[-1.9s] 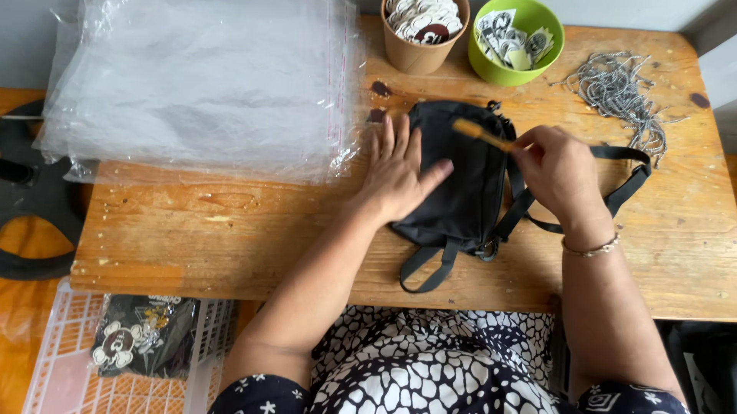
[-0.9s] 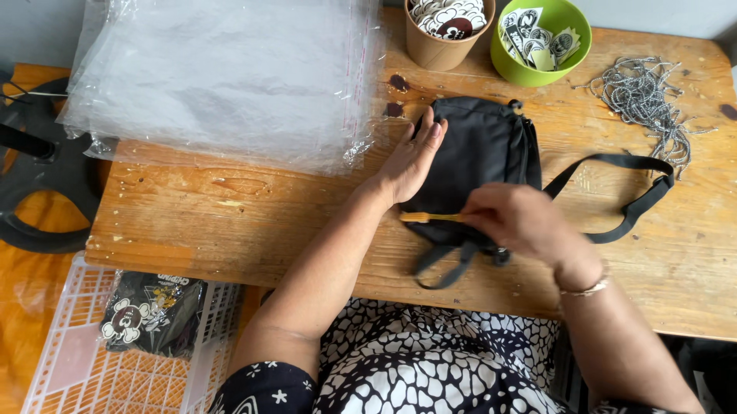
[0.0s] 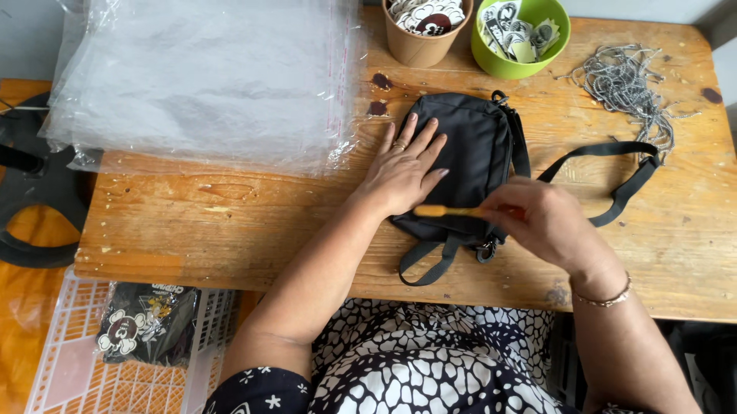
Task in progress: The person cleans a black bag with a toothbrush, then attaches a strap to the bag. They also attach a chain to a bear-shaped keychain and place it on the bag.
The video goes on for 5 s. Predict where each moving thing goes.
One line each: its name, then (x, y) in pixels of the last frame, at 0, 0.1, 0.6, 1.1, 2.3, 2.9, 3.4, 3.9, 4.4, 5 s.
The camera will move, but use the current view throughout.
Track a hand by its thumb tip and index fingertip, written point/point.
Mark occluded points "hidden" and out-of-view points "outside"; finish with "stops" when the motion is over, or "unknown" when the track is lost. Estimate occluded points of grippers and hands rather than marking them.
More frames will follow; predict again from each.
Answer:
orange toothbrush: (470, 212) (460, 224) (475, 233) (485, 212) (525, 135) (526, 127) (530, 124) (525, 127) (511, 152) (494, 183)
left hand: (446, 170)/(443, 136) (446, 175)/(444, 137) (447, 177)/(444, 137) (442, 170)/(444, 138) (443, 188)/(424, 122) (444, 188)/(423, 128) (443, 183)/(425, 126) (445, 189)/(422, 129) (444, 185)/(422, 128) (427, 170)/(423, 130)
right hand: (485, 215)/(483, 209) (473, 227)/(471, 219) (486, 232)/(488, 231) (502, 214)/(502, 212) (539, 143)/(551, 143) (540, 130)/(551, 126) (556, 134)/(561, 137) (536, 135)/(544, 136) (559, 139)/(566, 145) (510, 189)/(515, 195)

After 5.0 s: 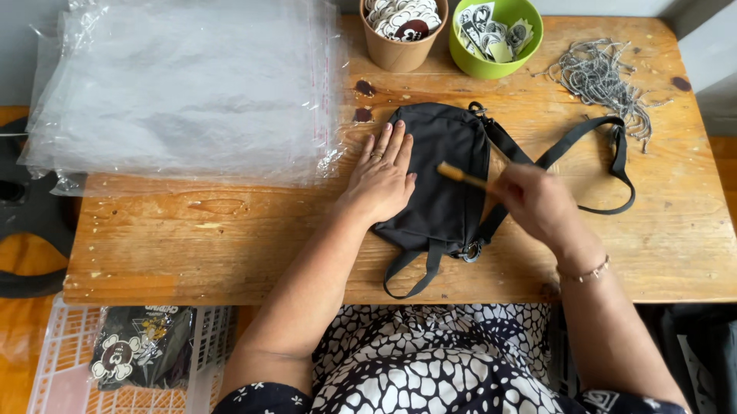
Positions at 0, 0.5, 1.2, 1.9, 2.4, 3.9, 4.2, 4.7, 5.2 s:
small black bag with strap: (435, 177) (434, 179) (434, 179) (443, 160) (424, 174) (417, 171) (421, 175) stops
orange toothbrush: (481, 183) (492, 191) (523, 143) (523, 62) (447, 242) (471, 127) (458, 144) (449, 129) (426, 127)
left hand: (415, 174)/(409, 135) (415, 174)/(410, 135) (415, 175)/(409, 136) (387, 122)/(386, 95) (350, 96)/(379, 123) (451, 193)/(397, 132) (455, 199)/(402, 134) (459, 202)/(394, 138) (456, 202)/(398, 143)
right hand: (497, 188)/(502, 193) (508, 195)/(519, 201) (542, 151)/(546, 151) (502, 118)/(529, 88) (476, 249)/(462, 229) (485, 131)/(486, 125) (469, 145)/(469, 139) (462, 137)/(460, 133) (446, 145)/(431, 134)

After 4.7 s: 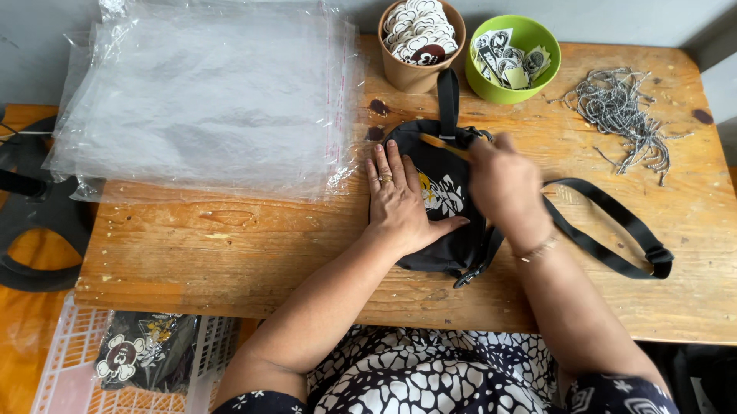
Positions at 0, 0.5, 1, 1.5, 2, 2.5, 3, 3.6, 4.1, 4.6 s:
orange toothbrush: (461, 153) (438, 149) (431, 160) (487, 177) (498, 203) (446, 242) (454, 242) (440, 241) (456, 234) (488, 213)
left hand: (466, 227)/(405, 159) (464, 227)/(409, 164) (452, 228)/(409, 161) (461, 231)/(409, 158) (453, 198)/(408, 155) (454, 198)/(408, 158) (456, 200)/(407, 157) (448, 191)/(404, 152) (447, 188)/(404, 153) (441, 261)/(412, 155)
right hand: (473, 162)/(472, 157) (456, 168)/(442, 157) (454, 185)/(437, 166) (513, 183)/(502, 175) (514, 205)/(509, 202) (459, 239)/(454, 235) (471, 239)/(466, 239) (460, 240)/(453, 240) (475, 233)/(466, 232) (510, 211)/(503, 209)

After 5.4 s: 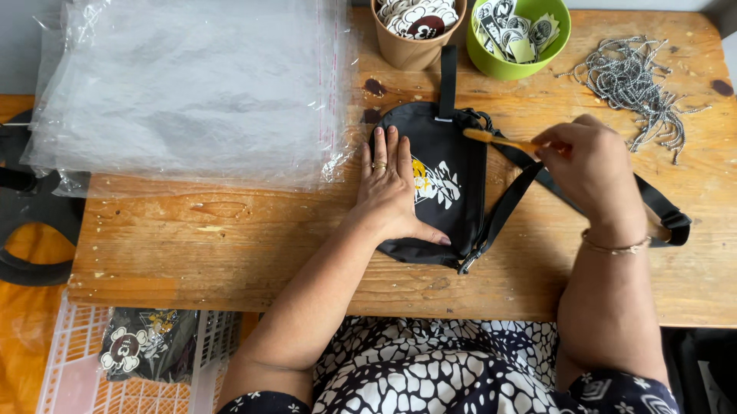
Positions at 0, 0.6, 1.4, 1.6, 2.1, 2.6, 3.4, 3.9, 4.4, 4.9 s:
orange toothbrush: (515, 144) (531, 136) (476, 196) (477, 165) (474, 145) (508, 178) (508, 227) (458, 236) (484, 155) (460, 155)
left hand: (447, 244)/(403, 138) (448, 246)/(405, 137) (448, 246)/(404, 135) (448, 246)/(402, 134) (449, 247)/(402, 129) (457, 225)/(404, 139) (447, 174)/(404, 143) (449, 172)/(404, 143) (445, 174)/(404, 139) (474, 216)/(470, 190)
right hand: (541, 153)/(535, 143) (552, 145)/(550, 134) (501, 196)/(491, 195) (504, 169)/(498, 163) (498, 152)/(496, 145) (524, 180)/(523, 173) (527, 223)/(524, 219) (480, 232)/(472, 228) (511, 158)/(506, 153) (489, 162)/(480, 151)

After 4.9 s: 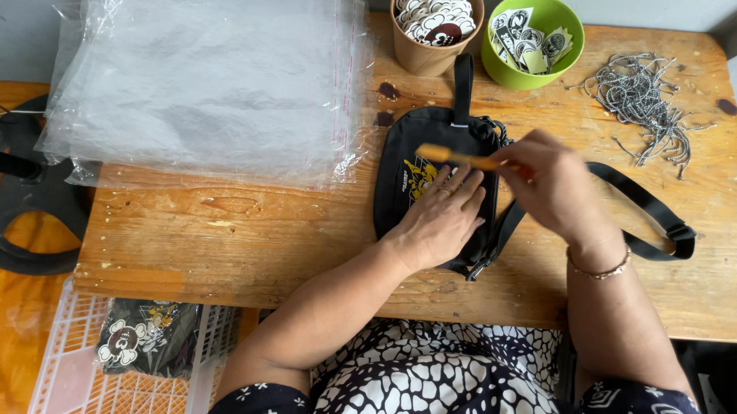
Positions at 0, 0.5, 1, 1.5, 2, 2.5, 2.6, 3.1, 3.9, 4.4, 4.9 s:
orange toothbrush: (472, 161) (448, 120) (411, 191) (426, 151) (474, 109) (465, 155) (491, 140) (528, 213) (540, 135) (551, 126) (544, 131)
left hand: (483, 221)/(480, 196) (478, 224)/(476, 178) (478, 224)/(469, 179) (480, 220)/(469, 180) (478, 223)/(462, 171) (483, 222)/(439, 156) (484, 224)/(433, 156) (490, 236)/(435, 151) stops
right hand: (501, 169)/(493, 157) (464, 128)/(464, 124) (433, 187)/(426, 184) (449, 150)/(443, 150) (490, 122)/(489, 112) (483, 161)/(481, 152) (508, 151)/(508, 140) (542, 211)/(537, 208) (558, 143)/(557, 134) (571, 138)/(570, 132) (566, 141)/(565, 134)

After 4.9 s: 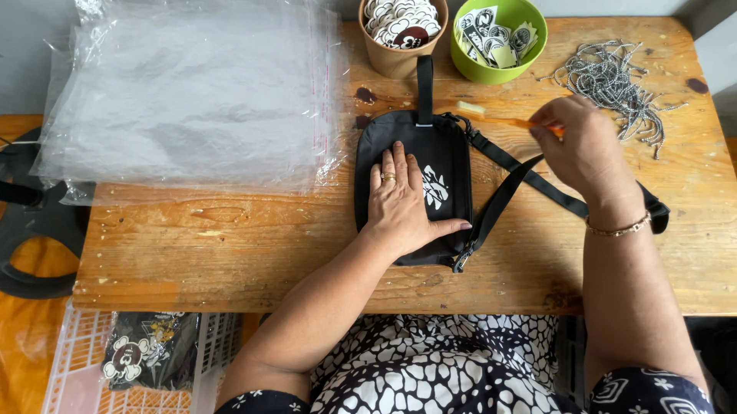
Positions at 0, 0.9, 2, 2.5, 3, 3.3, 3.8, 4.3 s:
orange toothbrush: (511, 121) (513, 133) stops
left hand: (469, 225)/(409, 154) (467, 217)/(407, 153) (462, 213)/(418, 178) (465, 200)/(437, 197) (468, 206)/(443, 199) (451, 198)/(441, 201) (443, 193)/(434, 198) (443, 196)/(434, 199)
right hand: (536, 129)/(534, 123) (530, 139)/(533, 135) (524, 171)/(525, 160) (484, 195)/(509, 188) (481, 198)/(487, 180) (490, 200)/(488, 175) (485, 189)/(477, 184) (469, 176)/(466, 177)

